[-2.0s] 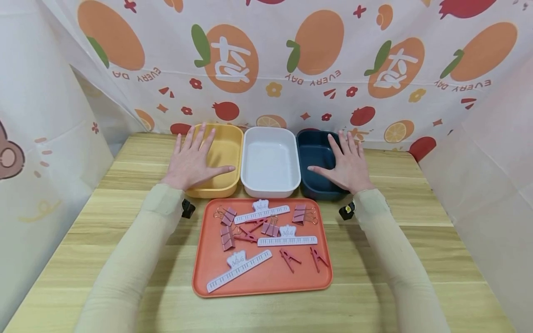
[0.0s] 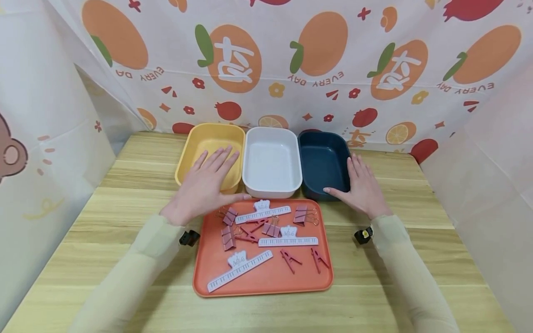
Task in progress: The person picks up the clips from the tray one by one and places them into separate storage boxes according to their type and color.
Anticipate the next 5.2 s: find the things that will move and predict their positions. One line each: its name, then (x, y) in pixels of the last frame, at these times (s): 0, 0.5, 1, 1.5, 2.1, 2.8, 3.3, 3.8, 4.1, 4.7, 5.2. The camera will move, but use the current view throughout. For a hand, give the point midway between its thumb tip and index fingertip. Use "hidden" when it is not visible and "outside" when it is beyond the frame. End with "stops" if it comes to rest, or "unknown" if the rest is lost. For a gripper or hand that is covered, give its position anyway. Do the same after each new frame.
left hand: (228, 174) (237, 194) (246, 217) (250, 244) (243, 273) (232, 264) (232, 264) (234, 258) stops

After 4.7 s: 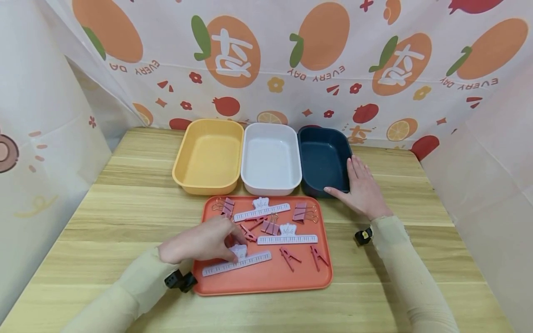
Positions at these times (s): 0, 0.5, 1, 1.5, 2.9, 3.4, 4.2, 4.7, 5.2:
white plastic bag sealing clip: (237, 263) (238, 262) (242, 256) (246, 236) (239, 197) (231, 181) (222, 162) (219, 149) (219, 150)
left hand: (228, 256) (231, 253) (234, 248) (233, 228) (217, 190) (207, 173) (196, 155) (193, 141) (195, 142)

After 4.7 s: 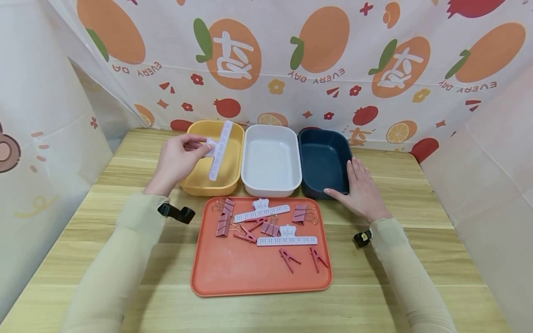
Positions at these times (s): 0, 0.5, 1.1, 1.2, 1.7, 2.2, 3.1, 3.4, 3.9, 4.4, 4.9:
left hand: (194, 142) (196, 142) (199, 143) (199, 144) (200, 145) (197, 140) (211, 134) (219, 134) (230, 136) (238, 142) (247, 153)

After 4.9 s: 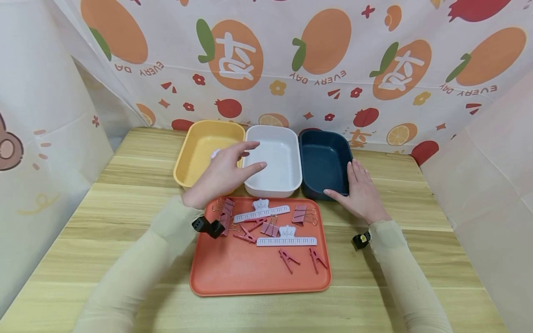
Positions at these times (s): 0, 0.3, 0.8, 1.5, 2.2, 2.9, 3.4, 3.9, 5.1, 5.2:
left hand: (248, 153) (252, 160) (257, 169) (264, 182) (276, 202) (285, 224) (282, 235) (279, 237) (285, 237) (286, 237)

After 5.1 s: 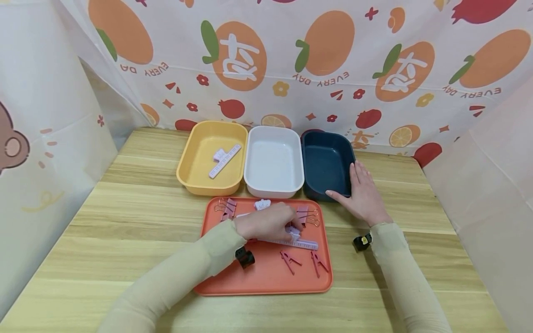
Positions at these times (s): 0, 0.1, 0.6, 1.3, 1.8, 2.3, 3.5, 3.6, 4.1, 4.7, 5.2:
white plastic bag sealing clip: (289, 241) (290, 241) (293, 239) (296, 235) (296, 235) (296, 229) (279, 203) (275, 198) (256, 177) (234, 158) (222, 150)
left hand: (287, 238) (288, 237) (289, 234) (290, 229) (291, 228) (289, 224) (269, 199) (265, 195) (240, 170) (214, 150) (200, 143)

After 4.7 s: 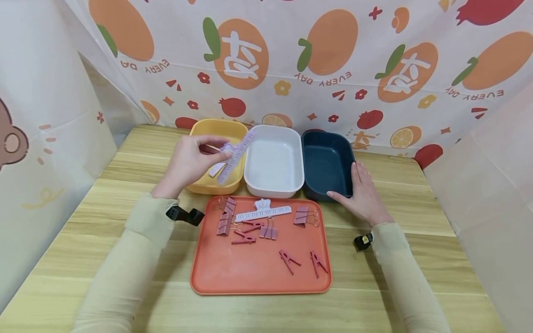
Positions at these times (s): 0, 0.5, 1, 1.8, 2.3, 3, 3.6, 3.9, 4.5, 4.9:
white plastic bag sealing clip: (236, 157) (223, 150) (213, 148) (208, 146) (209, 149) (207, 161) (207, 161) (207, 161) (207, 161) hidden
left hand: (215, 149) (201, 142) (191, 139) (187, 139) (187, 140) (186, 133) (196, 129) (202, 130) (212, 135) (219, 140)

